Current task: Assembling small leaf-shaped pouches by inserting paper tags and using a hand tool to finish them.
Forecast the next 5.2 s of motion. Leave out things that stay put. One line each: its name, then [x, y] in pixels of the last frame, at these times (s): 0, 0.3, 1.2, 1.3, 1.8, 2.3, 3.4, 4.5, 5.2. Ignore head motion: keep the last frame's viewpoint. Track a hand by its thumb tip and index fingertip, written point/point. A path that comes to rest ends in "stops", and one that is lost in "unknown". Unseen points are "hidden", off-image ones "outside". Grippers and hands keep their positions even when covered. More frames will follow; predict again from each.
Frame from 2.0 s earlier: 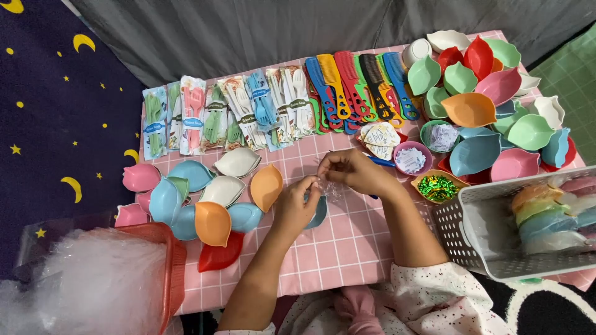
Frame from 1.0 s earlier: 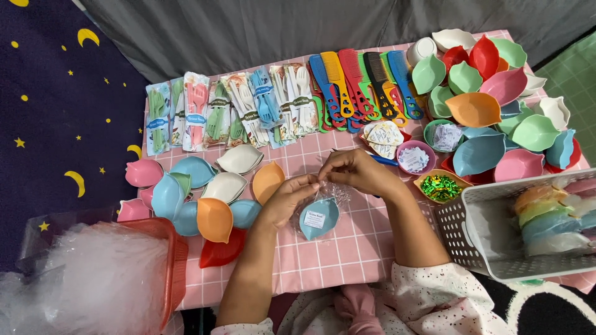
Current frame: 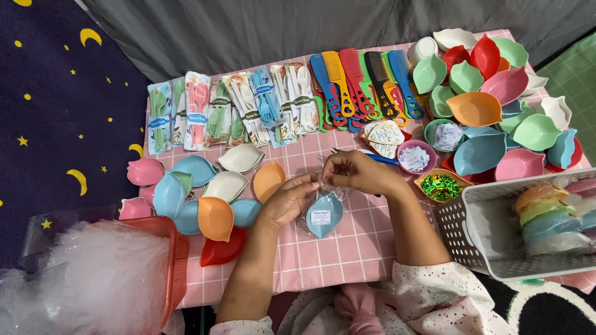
blue leaf dish in clear pouch with tag: [323, 212] [328, 209] [324, 214] [324, 208] [323, 200] [324, 199] [330, 205] [323, 208] [322, 201]
left hand: [318, 185]/[322, 181] [318, 184]/[321, 179] [323, 184]/[324, 180] [332, 187]/[323, 177] [318, 178]/[318, 175] [319, 176]/[319, 171] [326, 182]/[325, 179] stops
right hand: [328, 183]/[327, 181] [329, 182]/[326, 181] [326, 181]/[324, 181] [326, 175]/[323, 175] [328, 177]/[317, 160] [329, 174]/[321, 158] [328, 172]/[318, 162] [332, 180]/[328, 179] [327, 177]/[326, 179]

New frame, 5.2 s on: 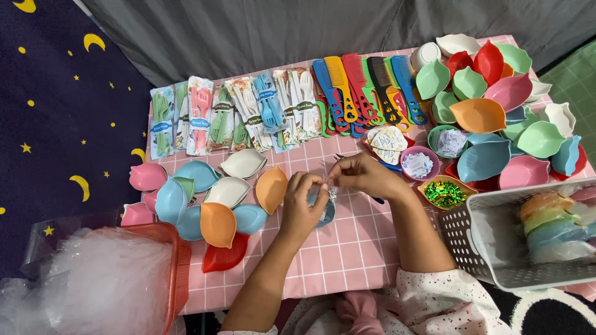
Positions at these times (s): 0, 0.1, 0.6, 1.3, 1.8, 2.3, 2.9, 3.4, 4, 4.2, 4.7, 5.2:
blue leaf dish in clear pouch with tag: [324, 207] [325, 208] [334, 215] [327, 211] [327, 205] [318, 208] [319, 214] [317, 215] [319, 204] [319, 203] [313, 208] [314, 212]
left hand: [324, 186]/[322, 185] [324, 185]/[323, 184] [328, 190]/[322, 187] [306, 181]/[309, 186] [307, 180]/[309, 182] [301, 177]/[303, 181] [304, 179]/[307, 183] [310, 182]/[310, 182] [298, 176]/[308, 179] [303, 177]/[313, 175] [313, 181]/[321, 175] [316, 183]/[318, 183]
right hand: [329, 183]/[328, 185] [330, 181]/[327, 183] [328, 178]/[322, 175] [317, 190]/[317, 189] [316, 186]/[313, 186] [315, 188]/[306, 186] [318, 186]/[309, 184] [316, 184]/[309, 178] [311, 179]/[309, 170] [311, 184]/[312, 166] [317, 179]/[314, 161] [316, 176]/[311, 160]

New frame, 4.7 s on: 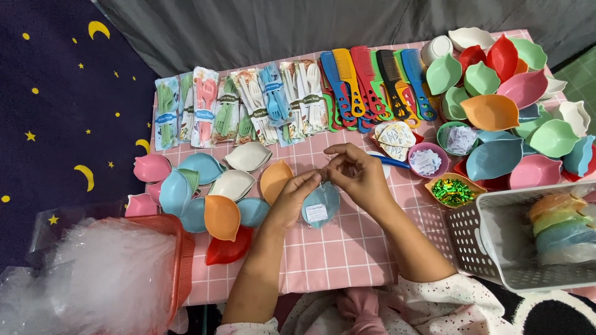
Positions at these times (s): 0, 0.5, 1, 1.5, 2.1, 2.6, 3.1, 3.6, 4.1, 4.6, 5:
blue leaf dish in clear pouch with tag: [319, 203] [320, 207] [299, 179] [295, 190] [334, 207] [342, 222] [333, 213] [327, 212] [314, 216] [321, 214] [326, 212]
blue-handled cutting pliers: [382, 160] [382, 160] [382, 160] [382, 160] [373, 167] [371, 157] [393, 189] [368, 199] [393, 186] [401, 189] [382, 201]
left hand: [320, 175]/[328, 170] [323, 178]/[325, 177] [279, 156]/[285, 154] [286, 160]/[291, 157] [335, 175]/[339, 178] [350, 197]/[353, 197] [346, 182]/[351, 186] [337, 180]/[337, 182] [359, 203]/[357, 204] [367, 195]/[364, 193] [340, 186]/[343, 186]
right hand: [324, 173]/[322, 155] [323, 171]/[319, 153] [301, 201]/[300, 162] [315, 201]/[311, 160] [367, 189]/[390, 160] [365, 172]/[383, 150] [388, 204]/[382, 186] [366, 208]/[364, 213] [388, 197]/[381, 198] [391, 199]/[384, 200] [377, 208]/[373, 214]

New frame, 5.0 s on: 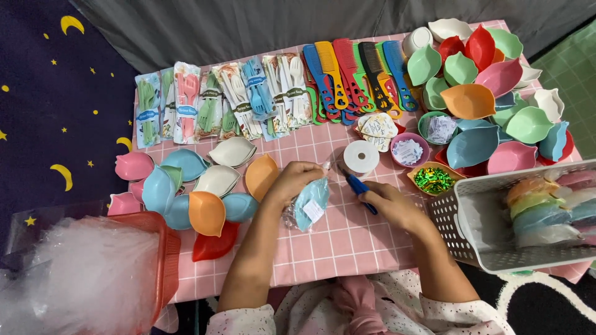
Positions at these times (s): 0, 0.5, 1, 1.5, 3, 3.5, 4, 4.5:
blue leaf dish in clear pouch with tag: [310, 203] [300, 198] [299, 198] [298, 198] [301, 199] [301, 199] [299, 198] [294, 198]
blue-handled cutting pliers: [357, 185] [350, 182] [347, 183] [345, 180] [342, 179] [342, 181] stops
left hand: [323, 177]/[326, 176] [315, 170]/[317, 171] [313, 171]/[316, 171] [313, 171]/[315, 171] [313, 167]/[317, 172] [313, 167]/[316, 171] [310, 168]/[313, 172] [303, 168]/[307, 171]
right hand: [359, 197]/[356, 203] [353, 192]/[355, 201] [351, 194]/[354, 203] [352, 193]/[353, 198] [346, 195]/[348, 199] [341, 193]/[344, 195] [340, 195]/[344, 193] [340, 198]/[346, 180]

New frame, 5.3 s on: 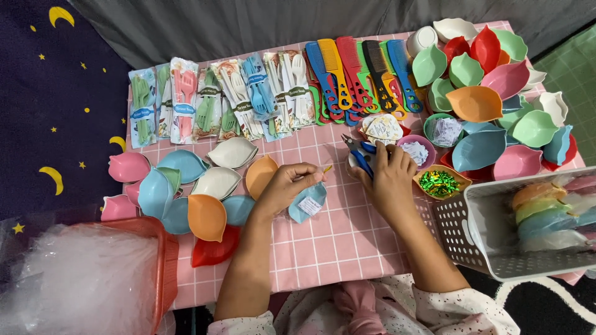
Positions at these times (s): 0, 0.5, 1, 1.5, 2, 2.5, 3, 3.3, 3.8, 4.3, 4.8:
blue leaf dish in clear pouch with tag: [308, 201] [315, 199] [314, 191] [328, 192] [325, 187] [328, 195] [326, 192] [324, 192] [322, 195] [318, 181] [319, 178]
left hand: [322, 175]/[326, 178] [329, 183]/[334, 184] [322, 173]/[324, 171] [314, 163]/[316, 170] [317, 169]/[321, 166] [323, 172]/[325, 164] [319, 169]/[322, 162] [319, 173]/[314, 158] [321, 174]/[316, 164] [323, 170]/[321, 168] [324, 172]/[322, 163]
right hand: [355, 170]/[379, 144] [350, 165]/[363, 141] [346, 160]/[344, 158] [322, 172]/[323, 172] [327, 167]/[326, 165] [331, 166]/[329, 166] [325, 170]/[322, 164] [325, 173]/[323, 168] [325, 178]/[322, 173] [330, 169]/[330, 165] [332, 167]/[330, 162]

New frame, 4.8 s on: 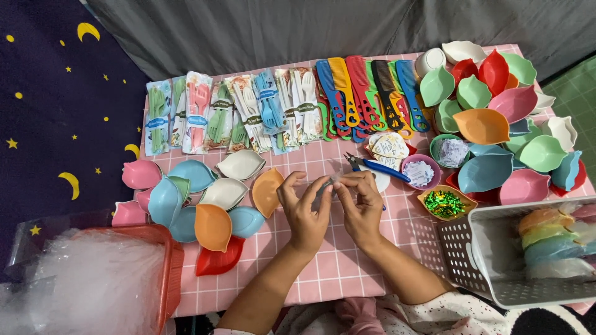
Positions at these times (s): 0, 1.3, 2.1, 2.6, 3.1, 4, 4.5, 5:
blue leaf dish in clear pouch with tag: [324, 194] [330, 205] [334, 208] [338, 199] [338, 197] [335, 194] [335, 199] [332, 190]
left hand: [329, 187]/[327, 179] [335, 187]/[331, 178] [338, 186]/[336, 181] [325, 181]/[326, 179] [324, 180]/[328, 182] [327, 182]/[332, 180] [324, 188]/[331, 192] [325, 192]/[333, 195]
right hand: [337, 183]/[336, 178] [347, 173]/[338, 172] [340, 177]/[338, 173] [333, 185]/[332, 180] [331, 186]/[333, 183] [330, 188]/[332, 181] [328, 197]/[337, 195] [328, 196]/[331, 191]

